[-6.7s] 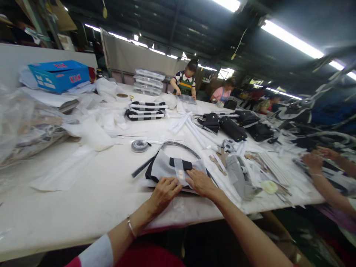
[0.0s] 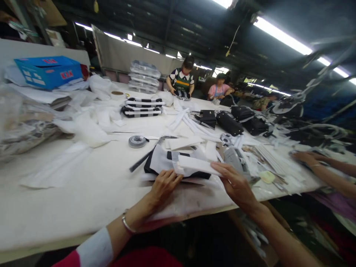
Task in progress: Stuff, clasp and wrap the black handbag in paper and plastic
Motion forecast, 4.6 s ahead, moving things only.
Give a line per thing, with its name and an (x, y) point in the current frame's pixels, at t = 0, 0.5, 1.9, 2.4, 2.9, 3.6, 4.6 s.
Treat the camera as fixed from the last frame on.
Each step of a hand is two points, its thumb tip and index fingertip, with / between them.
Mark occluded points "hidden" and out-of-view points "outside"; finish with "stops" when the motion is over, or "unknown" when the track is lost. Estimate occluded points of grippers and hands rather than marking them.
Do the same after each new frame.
white foam strip: (199, 165) (174, 156) hidden hidden hidden hidden hidden
white foam pad: hidden hidden (212, 150) (212, 150) (222, 117) (177, 164) (181, 167)
left hand: (174, 180)/(181, 175) (177, 182)/(182, 177) (177, 182)/(182, 177) (176, 181)/(181, 178) (179, 182)/(181, 166) (170, 171)/(163, 153) (164, 173)/(169, 164)
right hand: (221, 173)/(211, 165) (192, 158)/(182, 154) (188, 166)/(182, 160) (215, 158)/(218, 151) (215, 138)/(214, 133) (199, 168)/(187, 164) (185, 174)/(176, 167)

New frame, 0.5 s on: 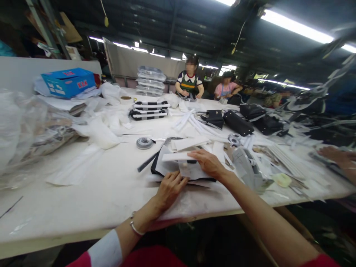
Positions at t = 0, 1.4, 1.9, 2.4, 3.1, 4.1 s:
white foam pad: hidden (218, 151) (218, 151) (227, 116) (183, 164) (187, 168)
translucent paper band: (184, 168) (183, 165) (182, 163) (181, 159) stops
left hand: (183, 182)/(188, 178) (183, 183)/(188, 178) (182, 182)/(187, 178) (185, 182)/(186, 166) (176, 172)/(168, 154) (170, 174)/(175, 165)
right hand: (198, 159)/(187, 155) (193, 167)/(187, 161) (222, 159)/(226, 152) (221, 138)/(220, 133) (205, 169)/(193, 165) (191, 175)/(182, 167)

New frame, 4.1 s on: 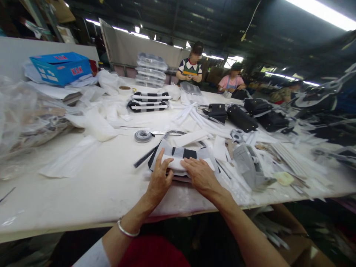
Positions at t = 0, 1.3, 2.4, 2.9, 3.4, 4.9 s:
white foam pad: (186, 164) (189, 173) (182, 169) (182, 167) (187, 168) (182, 161)
translucent paper band: (178, 153) (178, 153) (178, 153) (188, 161) (186, 160) (183, 150)
left hand: (168, 169)/(174, 161) (177, 164)/(178, 166) (182, 181)/(189, 177) (180, 178)/(188, 171) (179, 177)/(187, 170) (172, 168)/(182, 160)
right hand: (191, 171)/(181, 163) (180, 182)/(183, 164) (197, 173)/(189, 165) (194, 169)/(189, 165) (192, 184)/(186, 174) (202, 153)/(198, 149)

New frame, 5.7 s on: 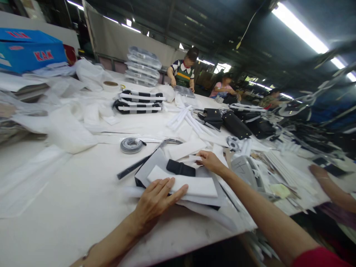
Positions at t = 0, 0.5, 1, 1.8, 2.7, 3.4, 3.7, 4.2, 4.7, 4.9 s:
black handbag with paper-covered flap: (178, 182) (182, 184) (187, 179) (192, 180) (180, 190) (177, 188) (178, 191) (180, 193) stops
white foam pad: (182, 183) (186, 186) (191, 171) (200, 173) (182, 195) stops
translucent paper band: (193, 159) (196, 163) (189, 175) (170, 211) (190, 244) stops
left hand: (171, 193)/(187, 187) (173, 196)/(189, 190) (173, 174)/(192, 170) (179, 177)/(197, 172) (171, 209)/(186, 204) (171, 209)/(186, 203) (170, 208)/(185, 203) (180, 219)/(187, 208) (189, 222)/(198, 210) (182, 215)/(198, 210)
right hand: (196, 160)/(196, 162) (201, 159)/(203, 160) (224, 149)/(225, 144) (172, 204)/(164, 210) (203, 160)/(197, 159) (200, 186)/(194, 186) (201, 207)/(193, 206) (201, 225)/(189, 216) (196, 228)/(190, 214) (198, 232)/(193, 218)

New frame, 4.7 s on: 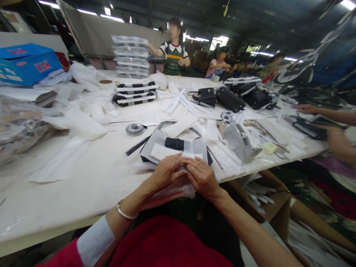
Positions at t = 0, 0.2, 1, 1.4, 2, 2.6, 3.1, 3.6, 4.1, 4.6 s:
translucent paper band: (189, 186) (189, 185) (186, 188) (184, 187) (187, 174) (188, 172) (188, 161) (188, 153) stops
left hand: (184, 171)/(189, 162) (179, 168)/(189, 163) (186, 169)/(189, 165) (185, 167)/(189, 163) (186, 169)/(188, 161) (187, 168)/(188, 166) (183, 169)/(186, 169) (186, 162)/(185, 165) stops
right hand: (189, 172)/(182, 164) (189, 174)/(184, 165) (192, 190)/(186, 186) (190, 190)/(183, 193) (192, 178)/(186, 177) (191, 171)/(189, 175) (189, 160)/(192, 165) (189, 157)/(191, 161) stops

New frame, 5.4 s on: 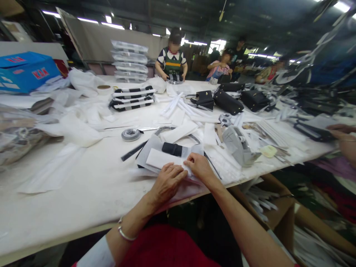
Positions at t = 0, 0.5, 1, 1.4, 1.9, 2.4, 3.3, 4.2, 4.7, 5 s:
black handbag with paper-covered flap: (171, 157) (172, 160) (171, 161) (172, 159) (171, 161) (170, 159) (170, 160) (171, 160) (171, 167) (172, 167)
white foam pad: (170, 162) (173, 164) (171, 163) (171, 162) (172, 163) (172, 163) (172, 164) (169, 166) (171, 171) (171, 172)
piece of clear tape: hidden hidden hidden (259, 151) (255, 167) (185, 168) (185, 163) hidden hidden hidden
left hand: (182, 178)/(188, 173) (183, 179)/(189, 174) (181, 178)/(189, 174) (181, 177)/(189, 173) (183, 178)/(189, 174) (184, 179)/(188, 174) (184, 180)/(188, 173) (162, 160)/(158, 159) (161, 173)/(160, 163) (160, 175)/(161, 172)
right hand: (186, 162)/(188, 165) (258, 147)/(258, 147) (249, 145)/(251, 148) (262, 149)/(266, 153) (254, 159)/(258, 165) (187, 168)/(189, 168) (187, 157)/(190, 155) (178, 169)/(175, 160) (179, 174)/(173, 165) (180, 175)/(173, 167)

